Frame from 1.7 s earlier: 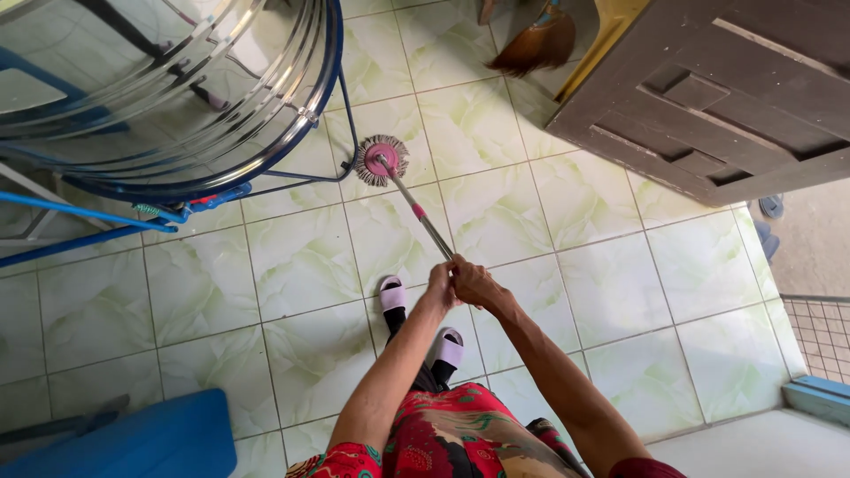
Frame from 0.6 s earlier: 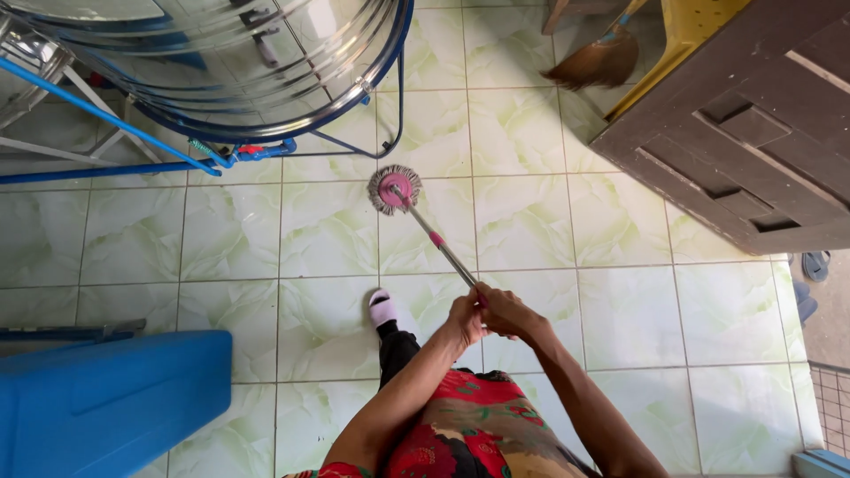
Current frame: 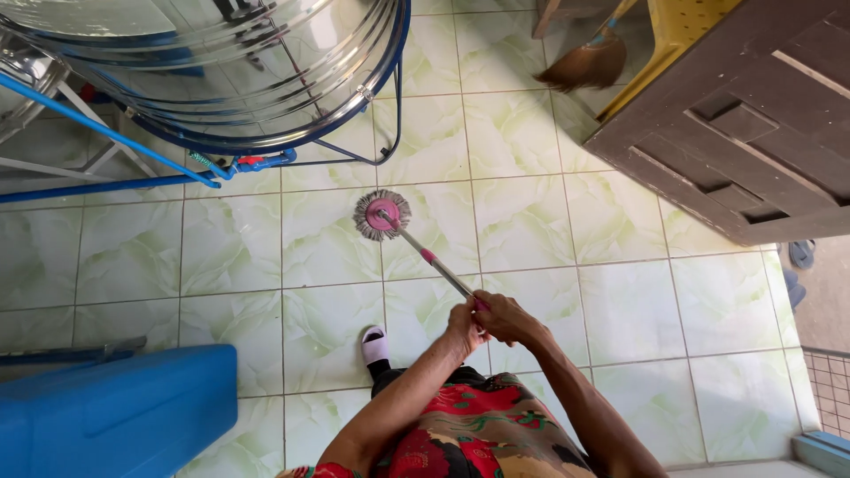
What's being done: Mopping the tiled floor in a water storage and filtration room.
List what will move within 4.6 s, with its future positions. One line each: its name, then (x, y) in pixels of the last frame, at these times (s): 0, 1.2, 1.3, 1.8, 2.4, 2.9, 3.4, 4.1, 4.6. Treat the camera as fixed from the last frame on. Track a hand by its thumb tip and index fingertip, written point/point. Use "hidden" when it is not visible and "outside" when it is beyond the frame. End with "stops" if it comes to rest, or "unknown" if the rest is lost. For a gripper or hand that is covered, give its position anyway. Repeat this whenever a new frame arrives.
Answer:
spin mop with pink round head and metal handle: (428, 255) (394, 229) (402, 250) (392, 387) (353, 308) (317, 230) (284, 342) (269, 382) (251, 257)
left hand: (474, 296)/(486, 305) (432, 279)/(440, 288) (442, 301)/(448, 311) (444, 436)/(463, 436) (392, 359)/(407, 365) (347, 273)/(359, 283) (334, 382)/(348, 393) (315, 423)/(326, 445) (302, 297)/(307, 306)
right hand: (476, 313)/(472, 305) (426, 304)/(427, 285) (438, 316)/(433, 309) outside/(444, 453) (390, 386)/(383, 377) (342, 285)/(336, 284) (320, 422)/(319, 407) (306, 464)/(311, 439) (285, 311)/(284, 307)

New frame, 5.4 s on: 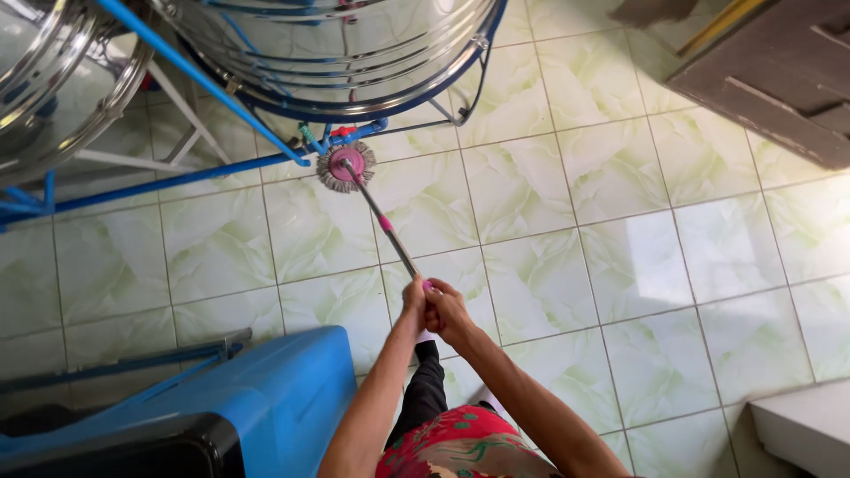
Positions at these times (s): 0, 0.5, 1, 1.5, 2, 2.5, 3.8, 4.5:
spin mop with pink round head and metal handle: (385, 224) (442, 251) (562, 344) (641, 355) (641, 399) (724, 392) (830, 405) (765, 435)
left hand: (418, 274)/(431, 289) (459, 310)/(472, 326) (539, 403)/(540, 427) (588, 397)/(582, 415) (573, 430)/(560, 447) (666, 413)/(665, 408) (768, 430)/(763, 429) (699, 449)/(686, 438)
right hand: (426, 287)/(425, 279) (471, 335)/(471, 324) (555, 443)/(554, 432) (605, 425)/(607, 421) (586, 458)/(586, 456) (670, 429)/(669, 428) (783, 443)/(795, 440) (706, 455)/(704, 458)

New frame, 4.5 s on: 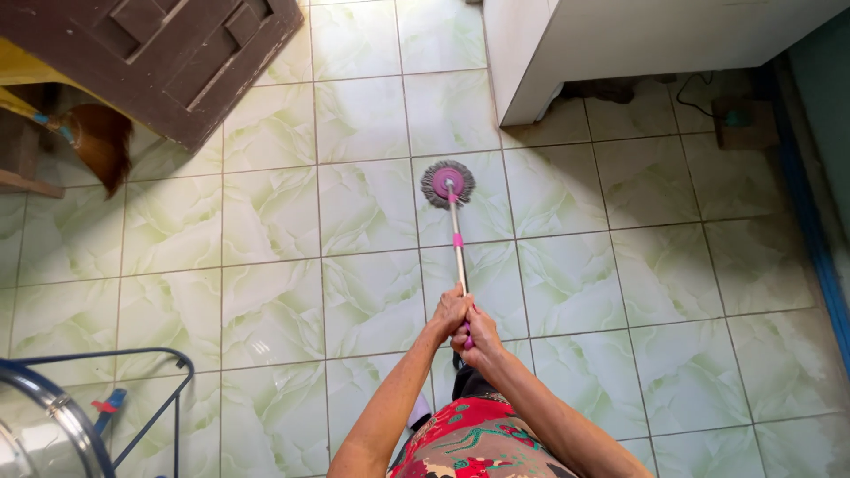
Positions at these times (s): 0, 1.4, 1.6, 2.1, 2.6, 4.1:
spin mop with pink round head and metal handle: (457, 240) (505, 187) (509, 216) (516, 279) (570, 224) (565, 291)
left hand: (469, 295)/(465, 294) (509, 246)/(502, 246) (503, 280)/(493, 267) (491, 332)/(489, 326) (544, 271)/(539, 270) (520, 334)/(515, 316)
right hand: (468, 303)/(467, 309) (512, 248)/(507, 250) (505, 282)/(500, 284) (488, 333)/(484, 340) (547, 271)/(546, 277) (518, 337)/(514, 335)

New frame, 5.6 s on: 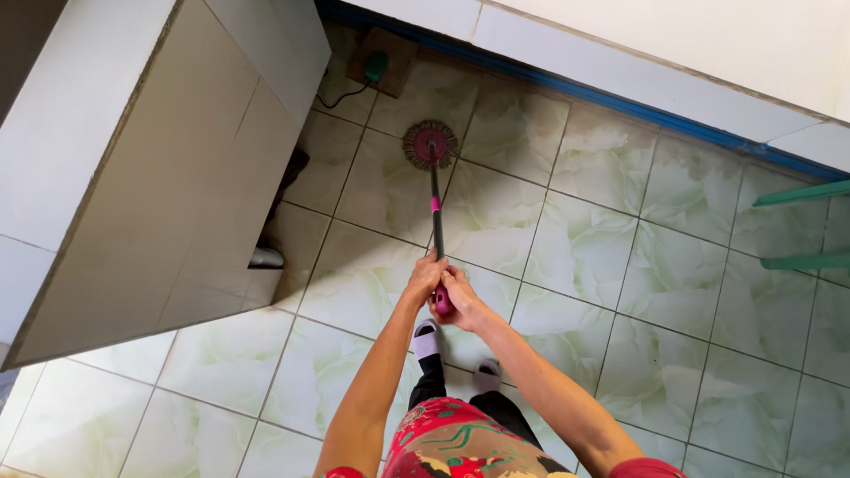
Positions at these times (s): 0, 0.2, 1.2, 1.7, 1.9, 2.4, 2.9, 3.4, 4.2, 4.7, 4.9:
spin mop with pink round head and metal handle: (436, 204) (420, 225) (436, 137) (401, 188) (377, 223) (328, 172) (338, 220) (314, 154) (326, 276) (273, 229) (284, 249)
left hand: (445, 259)/(437, 247) (416, 283)/(421, 284) (443, 190)/(440, 183) (419, 258)/(416, 245) (407, 287)/(401, 275) (350, 220)/(355, 213) (377, 278)/(370, 267) (342, 192)/(347, 185) (380, 322)/(373, 317) (316, 261)/(314, 254) (325, 282)/(324, 274)
right hand: (443, 269)/(438, 270) (457, 281)/(451, 284) (440, 187)/(445, 182) (417, 247)/(422, 231) (404, 278)/(407, 261) (353, 215)/(357, 203) (376, 270)/(376, 259) (349, 193)/(353, 194) (374, 319)/(376, 314) (315, 260)/(320, 257) (326, 279)/(331, 277)

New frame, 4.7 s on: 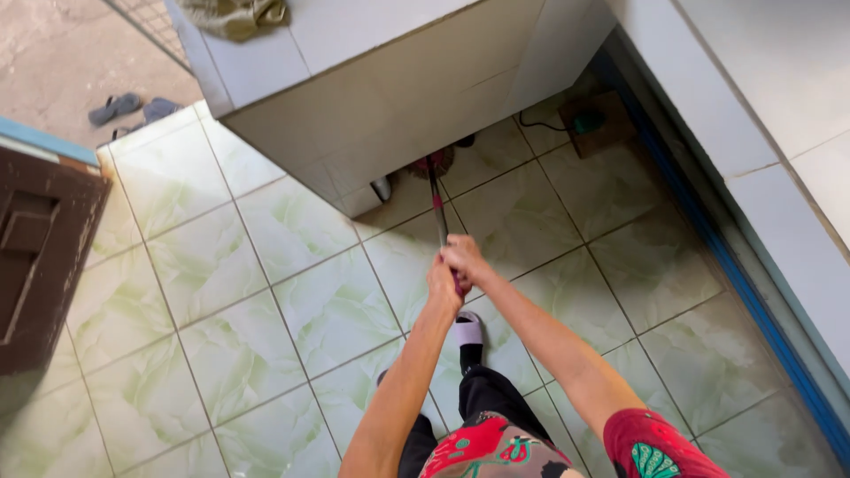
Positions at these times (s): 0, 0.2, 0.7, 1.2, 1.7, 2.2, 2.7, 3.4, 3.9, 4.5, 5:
spin mop with pink round head and metal handle: (437, 202) (430, 223) (415, 334) (411, 278) (395, 348) (421, 441) (510, 365) (526, 470) outside (641, 438) outside
left hand: (446, 256)/(449, 248) (438, 278)/(441, 269) (429, 415)/(427, 398) (421, 344)/(420, 332) (392, 433)/(391, 414) outside (481, 445)/(483, 422) outside outside outside outside
right hand: (446, 254)/(451, 255) (438, 274)/(443, 276) (429, 405)/(431, 382) (420, 338)/(420, 337) (396, 414)/(402, 393) outside (484, 427)/(494, 407) outside outside (591, 476)/(602, 466) outside

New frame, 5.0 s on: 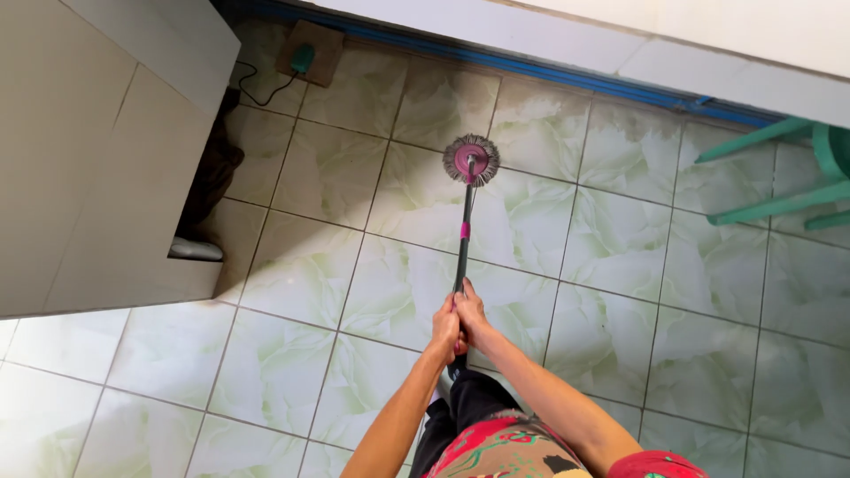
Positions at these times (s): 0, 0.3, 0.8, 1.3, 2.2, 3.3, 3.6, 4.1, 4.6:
spin mop with pink round head and metal handle: (465, 231) (471, 247) (493, 200) (544, 184) (486, 70) (550, 69) (563, 110) (558, 226) (495, 230)
left hand: (451, 303)/(456, 291) (460, 320)/(465, 313) (493, 263)/(499, 261) (584, 237)/(585, 244) (535, 108)/(515, 116) (591, 123)/(576, 125) (588, 167)/(577, 171) (630, 240)/(644, 236) (552, 235)/(560, 232)
right hand: (458, 293)/(465, 277) (465, 315)/(476, 302) (515, 287)/(513, 282) (596, 255)/(593, 241) (533, 115)/(526, 102) (586, 107)/(580, 111) (615, 150)/(607, 155) (674, 234)/(648, 231) (582, 233)/(561, 231)

